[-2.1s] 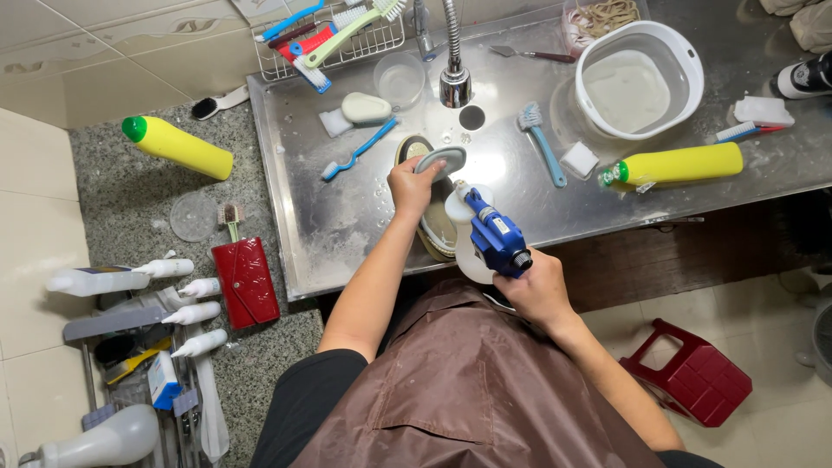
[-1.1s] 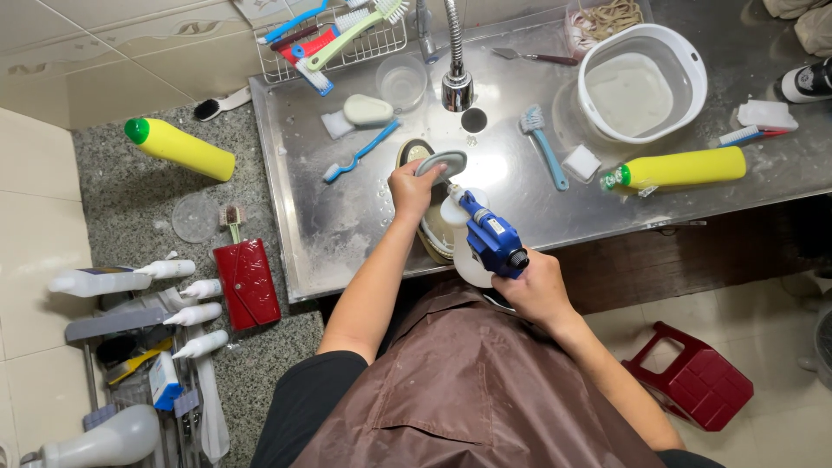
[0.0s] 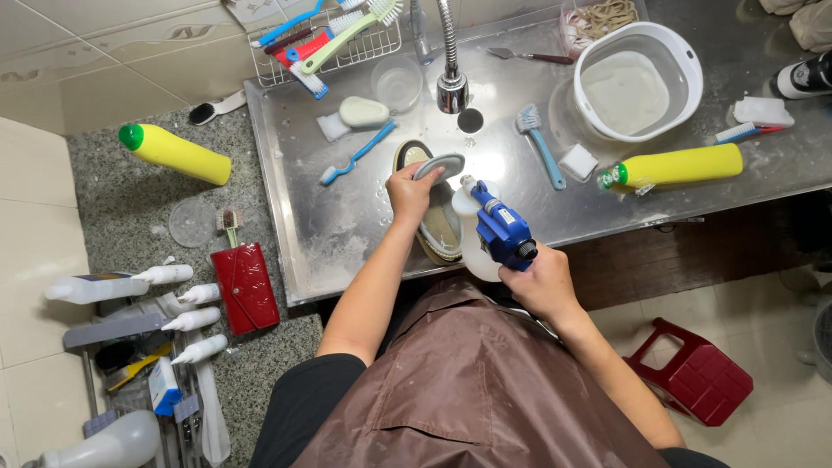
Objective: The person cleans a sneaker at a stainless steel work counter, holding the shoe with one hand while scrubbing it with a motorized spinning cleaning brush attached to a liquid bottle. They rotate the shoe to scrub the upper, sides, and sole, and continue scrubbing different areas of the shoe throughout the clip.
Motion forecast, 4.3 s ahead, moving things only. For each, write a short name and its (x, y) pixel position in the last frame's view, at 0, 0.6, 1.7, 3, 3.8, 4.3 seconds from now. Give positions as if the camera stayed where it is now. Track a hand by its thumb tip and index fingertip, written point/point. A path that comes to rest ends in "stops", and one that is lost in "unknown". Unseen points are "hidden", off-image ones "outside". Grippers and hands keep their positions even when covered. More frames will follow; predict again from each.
blue spray gun with white bottle: (498, 233) (502, 230) (493, 238) (560, 239) (596, 242) (509, 257)
left hand: (440, 170)/(436, 164) (440, 170)/(436, 164) (442, 173)/(438, 164) (401, 150)/(401, 148) (402, 173)/(395, 165) (412, 193)/(409, 188)
right hand: (503, 267)/(506, 248) (506, 266)/(508, 248) (501, 271)/(504, 253) (557, 277)/(554, 263) (598, 283)/(595, 269) (521, 292)/(521, 270)

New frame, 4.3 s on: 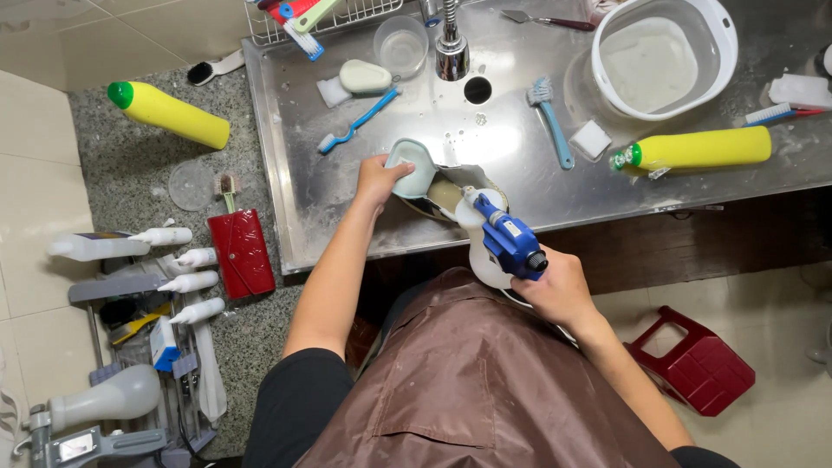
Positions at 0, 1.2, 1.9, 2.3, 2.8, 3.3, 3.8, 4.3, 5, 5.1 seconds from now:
blue spray gun with white bottle: (504, 242) (479, 231) (467, 231) (469, 231) (472, 229) (485, 227) (490, 238) (518, 259) (516, 250) (512, 247)
right hand: (515, 278)/(516, 257) (491, 270)/(496, 254) (480, 268)/(485, 253) (482, 266)/(486, 251) (484, 268)/(488, 252) (498, 266)/(499, 253) (504, 275)/(507, 264) (537, 302)/(536, 282) (536, 296)/(533, 276) (533, 290)/(533, 272)

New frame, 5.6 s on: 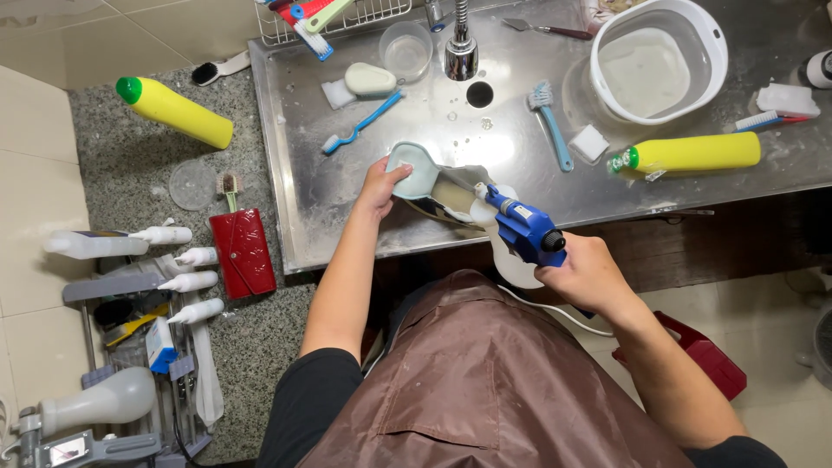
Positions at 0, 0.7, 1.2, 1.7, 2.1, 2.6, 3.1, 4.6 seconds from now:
beige and black sneaker: (438, 187) (435, 190) (436, 191) (445, 192) (439, 186) (439, 179) (428, 166) (392, 142)
blue spray gun with white bottle: (520, 230) (506, 225) (493, 227) (561, 215) (630, 250) (610, 261) (612, 271) (617, 269)
left hand: (410, 168)/(411, 158) (417, 171)/(416, 163) (422, 172)/(421, 166) (422, 168)/(416, 160) (439, 183)/(432, 167) (415, 158)/(410, 161) (416, 149)/(412, 145) (410, 183)/(410, 161)
right hand: (541, 272)/(542, 255) (526, 266)/(523, 245) (516, 266)/(510, 241) (556, 263)/(556, 250) (615, 286)/(614, 269) (599, 300)/(600, 281) (592, 304)/(594, 283) (604, 302)/(606, 282)

